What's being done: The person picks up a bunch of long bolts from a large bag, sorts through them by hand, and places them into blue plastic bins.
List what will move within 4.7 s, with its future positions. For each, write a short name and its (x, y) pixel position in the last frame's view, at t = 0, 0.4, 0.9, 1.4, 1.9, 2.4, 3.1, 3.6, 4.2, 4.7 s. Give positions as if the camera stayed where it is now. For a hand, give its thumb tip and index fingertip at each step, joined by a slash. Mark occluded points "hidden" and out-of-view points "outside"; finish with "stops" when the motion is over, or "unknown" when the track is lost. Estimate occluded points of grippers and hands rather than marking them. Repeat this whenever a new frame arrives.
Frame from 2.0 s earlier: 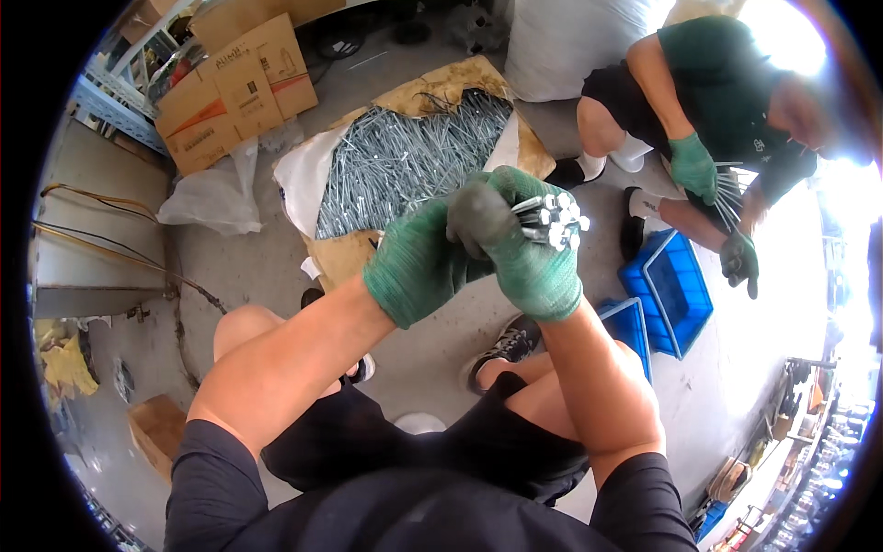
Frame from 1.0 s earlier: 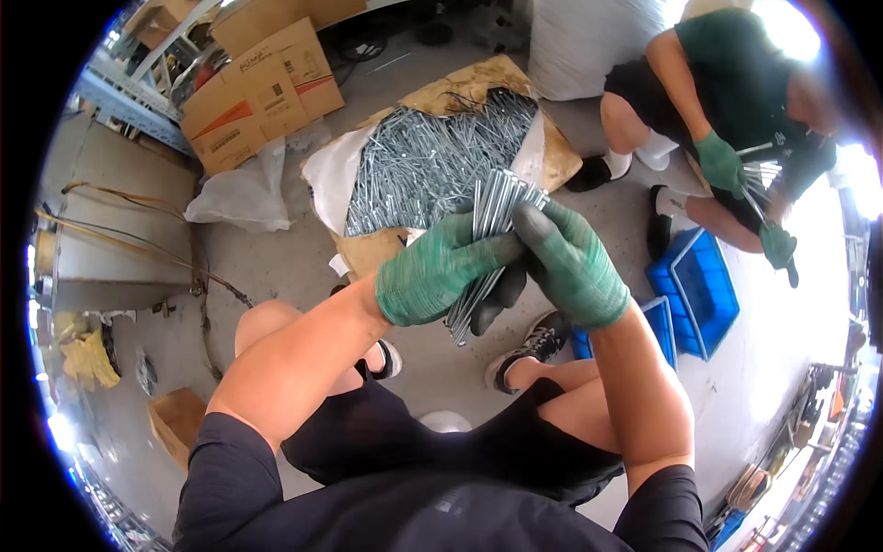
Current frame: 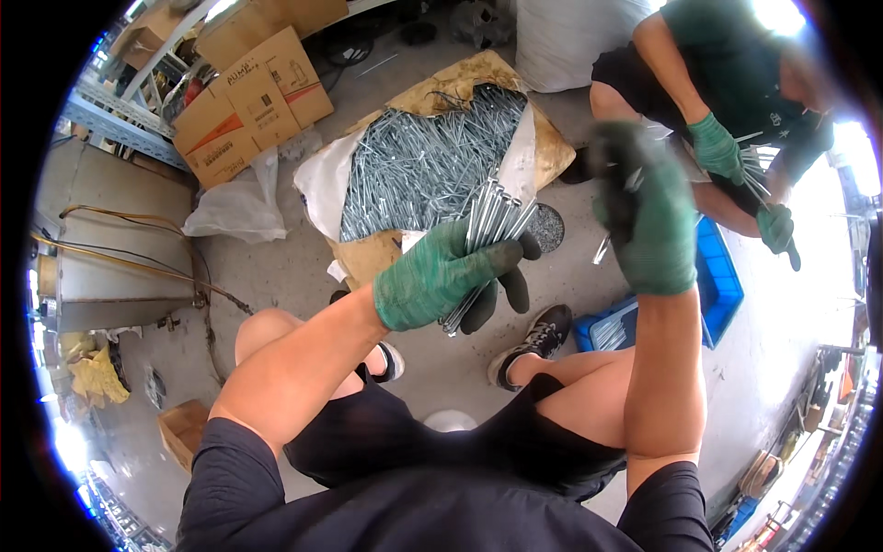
bunch of long silver bolts: (486, 241) (495, 238) (497, 237) (503, 244) (524, 239) (495, 245) (404, 191) (465, 218) (405, 185) (503, 298)
left hand: (523, 244)/(527, 259) (524, 250)/(528, 267) (521, 249)/(522, 278) (519, 244)/(520, 291) (532, 249)/(534, 279) (520, 261)/(493, 291) (397, 161)/(417, 180) (425, 237)/(459, 232) (397, 221)/(409, 212) (504, 272)/(521, 273)
right hand: (628, 150)/(585, 146) (533, 190)/(514, 186) (527, 182)/(503, 184) (525, 192)/(503, 197) (593, 139)/(553, 164) (627, 138)/(602, 161) (443, 278)/(454, 221) (466, 234)/(447, 257) (474, 207)/(476, 202) (600, 114)/(560, 178)

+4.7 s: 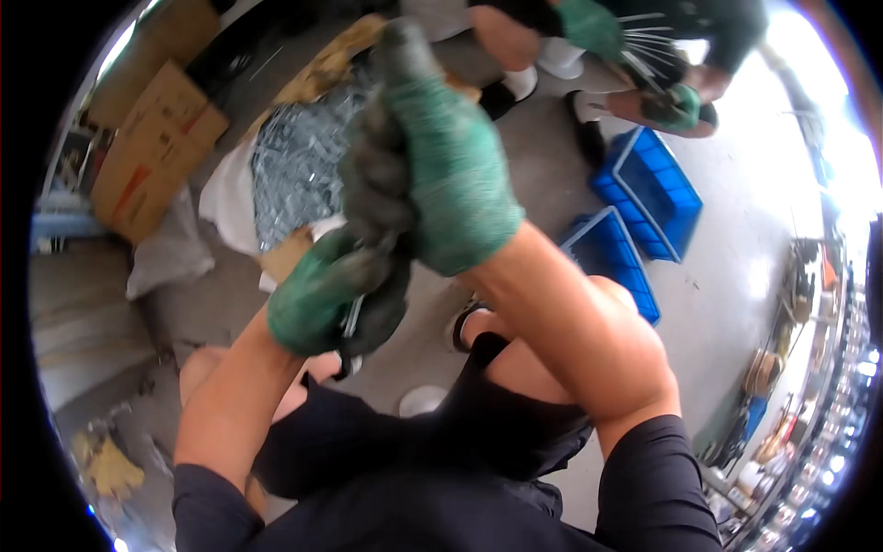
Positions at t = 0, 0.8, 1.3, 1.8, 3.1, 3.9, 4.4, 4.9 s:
bunch of long silver bolts: (362, 290) (284, 203) (297, 191) (323, 207) (279, 206) (278, 204) (290, 223) (294, 224)
left hand: (362, 257)/(399, 247) (291, 225)/(293, 246) (305, 208)/(313, 231) (330, 233)/(326, 243) (301, 248)/(305, 258) (299, 245)/(301, 264) (305, 269)/(308, 280) (309, 270)/(313, 282)
right hand: (412, 32)/(386, 127) (462, 182)/(460, 173) (473, 186)/(468, 176) (481, 174)/(476, 178) (382, 136)/(358, 144) (394, 130)/(375, 144) (355, 158)/(345, 163) (337, 166)/(340, 176)

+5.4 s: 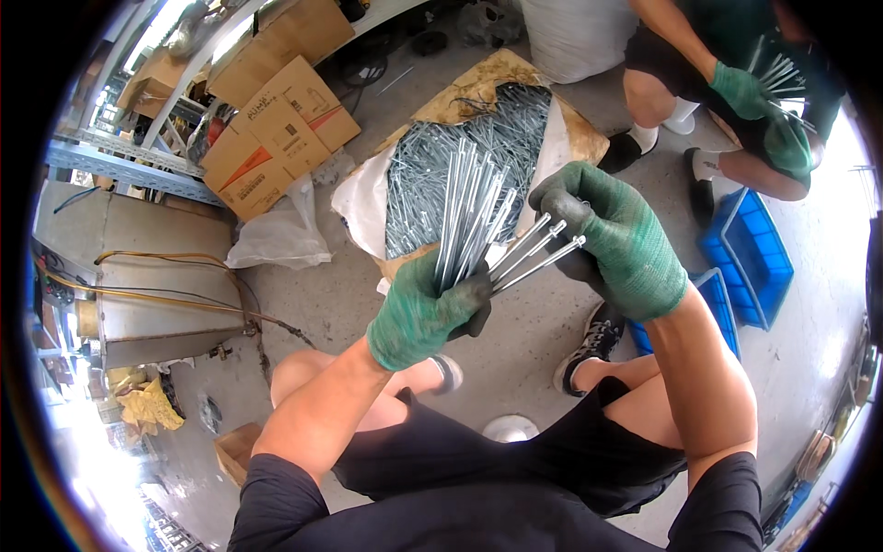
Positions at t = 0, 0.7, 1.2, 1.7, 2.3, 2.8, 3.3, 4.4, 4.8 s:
bunch of long silver bolts: (469, 232) (472, 234) (470, 238) (466, 240) (477, 244) (476, 249) (476, 249) (485, 233) (467, 231)
left hand: (486, 280)/(477, 293) (481, 286)/(478, 310) (481, 292)/(478, 303) (483, 293)/(486, 294) (489, 297)/(488, 319) (489, 299)/(487, 325) (490, 294)/(484, 321) (489, 271)/(493, 272) (481, 273)/(481, 272)
right hand: (559, 194)/(541, 202) (578, 213)/(545, 208) (562, 217)/(536, 216) (562, 204)/(543, 196) (572, 208)/(545, 200) (560, 224)/(534, 217) (550, 234)/(534, 220) (555, 237)/(540, 226) (582, 206)/(545, 200)

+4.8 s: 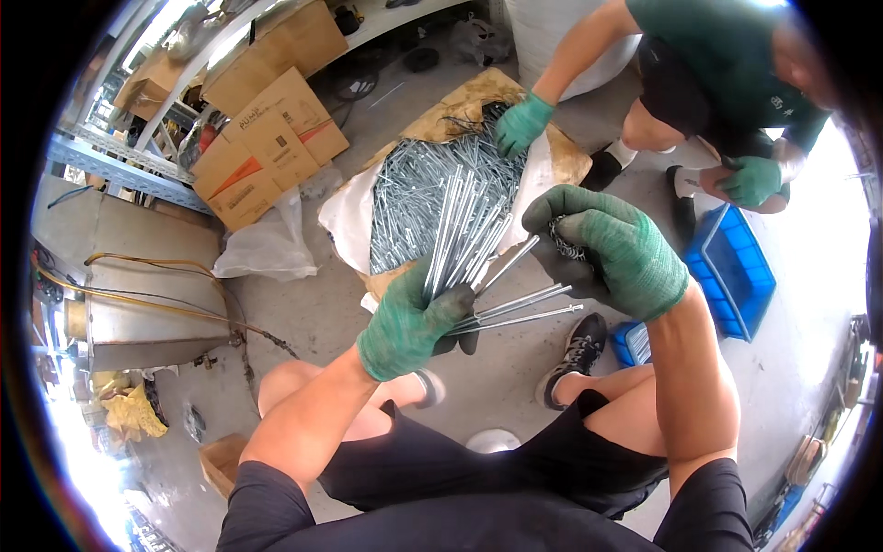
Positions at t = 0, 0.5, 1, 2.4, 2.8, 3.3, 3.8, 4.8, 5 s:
bunch of long silver bolts: (461, 251) (413, 255) (432, 255) (496, 269) stops
handful of small metal nuts: (563, 240) hidden hidden (592, 268) (608, 275) hidden hidden (610, 274) hidden
left hand: (474, 291)/(472, 290) (416, 296)/(420, 274) (427, 306)/(444, 279) (498, 311)/(493, 315) (490, 308)/(497, 304) (494, 310)/(498, 297) (503, 313)/(507, 303) (502, 311)/(500, 303) (503, 316)/(499, 299)
right hand: (572, 230)/(536, 224) (539, 227)/(522, 231) (543, 233)/(522, 234) (587, 250)/(558, 248) (583, 240)/(552, 229) (578, 251)/(555, 243) (581, 264)/(573, 252) (591, 236)/(572, 229) (583, 244)/(566, 236)

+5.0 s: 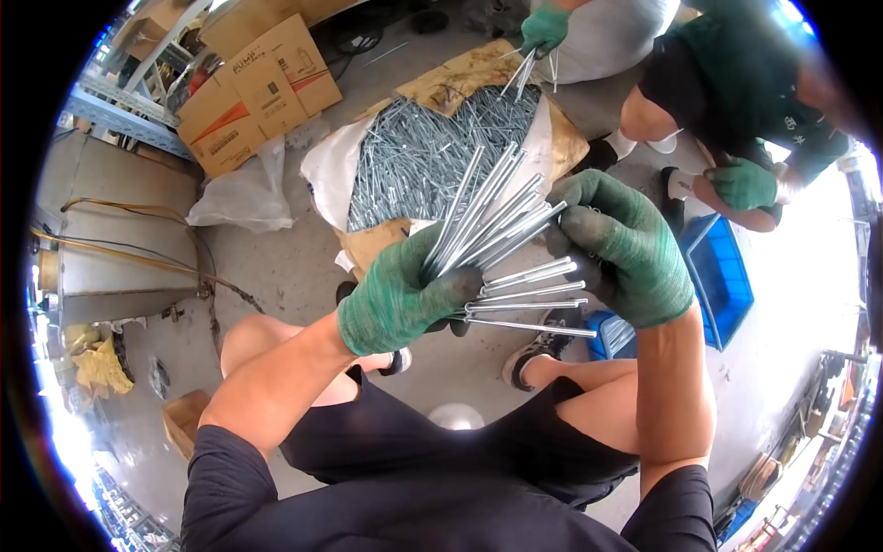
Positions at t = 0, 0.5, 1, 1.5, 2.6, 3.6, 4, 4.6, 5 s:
bunch of long silver bolts: (483, 235) (482, 243) (484, 257) (488, 252) (481, 251) (469, 246) (462, 246) (470, 260) (469, 253)
left hand: (481, 281)/(477, 265) (483, 295)/(483, 264) (475, 302)/(468, 295) (482, 295)/(477, 285) (486, 278)/(489, 241) (475, 256)/(477, 268) (465, 259)/(474, 267) (469, 271)/(469, 271) (467, 264)/(462, 274)
right hand: (576, 213)/(558, 204) (566, 229)/(563, 234) (579, 233)/(556, 225) (600, 219)/(559, 213) (600, 221)/(584, 233) (576, 200)/(554, 220) (591, 232)/(591, 248) (585, 217)/(551, 204) (574, 214)/(549, 205)

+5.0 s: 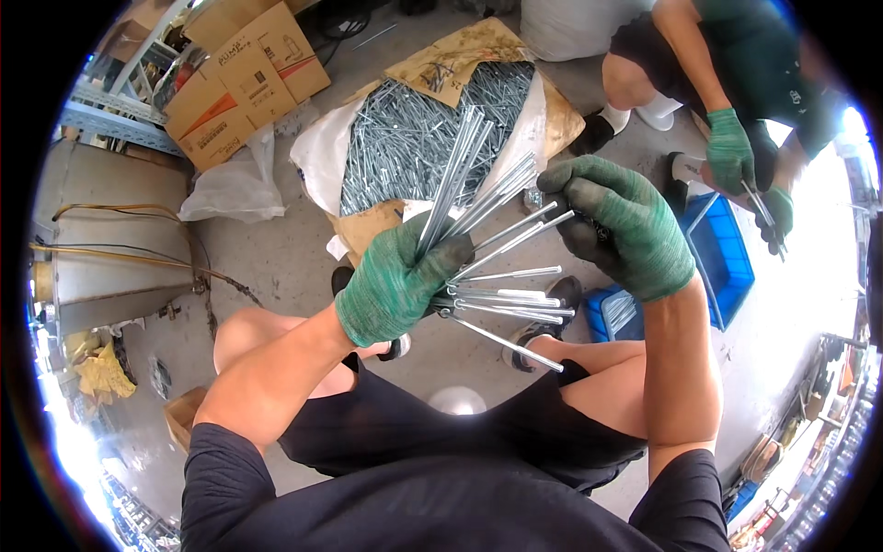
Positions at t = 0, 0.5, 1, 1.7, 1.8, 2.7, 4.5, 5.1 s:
bunch of long silver bolts: (464, 232) (463, 229) (468, 239) (463, 241) (464, 240) (474, 250) (462, 249) (465, 254)
handful of small metal nuts: (590, 224) hidden hidden hidden hidden hidden (567, 215) (590, 202)
left hand: (462, 243)/(457, 254) (464, 244)/(463, 245) (468, 256)/(468, 261) (464, 259)/(465, 271) (467, 261)/(466, 272) (473, 277)/(474, 280) (467, 266)/(467, 277) (472, 270)/(463, 288)
right hand: (574, 188)/(547, 179) (577, 183)/(554, 185) (578, 197)/(552, 202) (575, 190)/(550, 193) (576, 176)/(555, 172) (588, 214)/(551, 164) (569, 192)/(546, 196) (584, 188)/(561, 182)

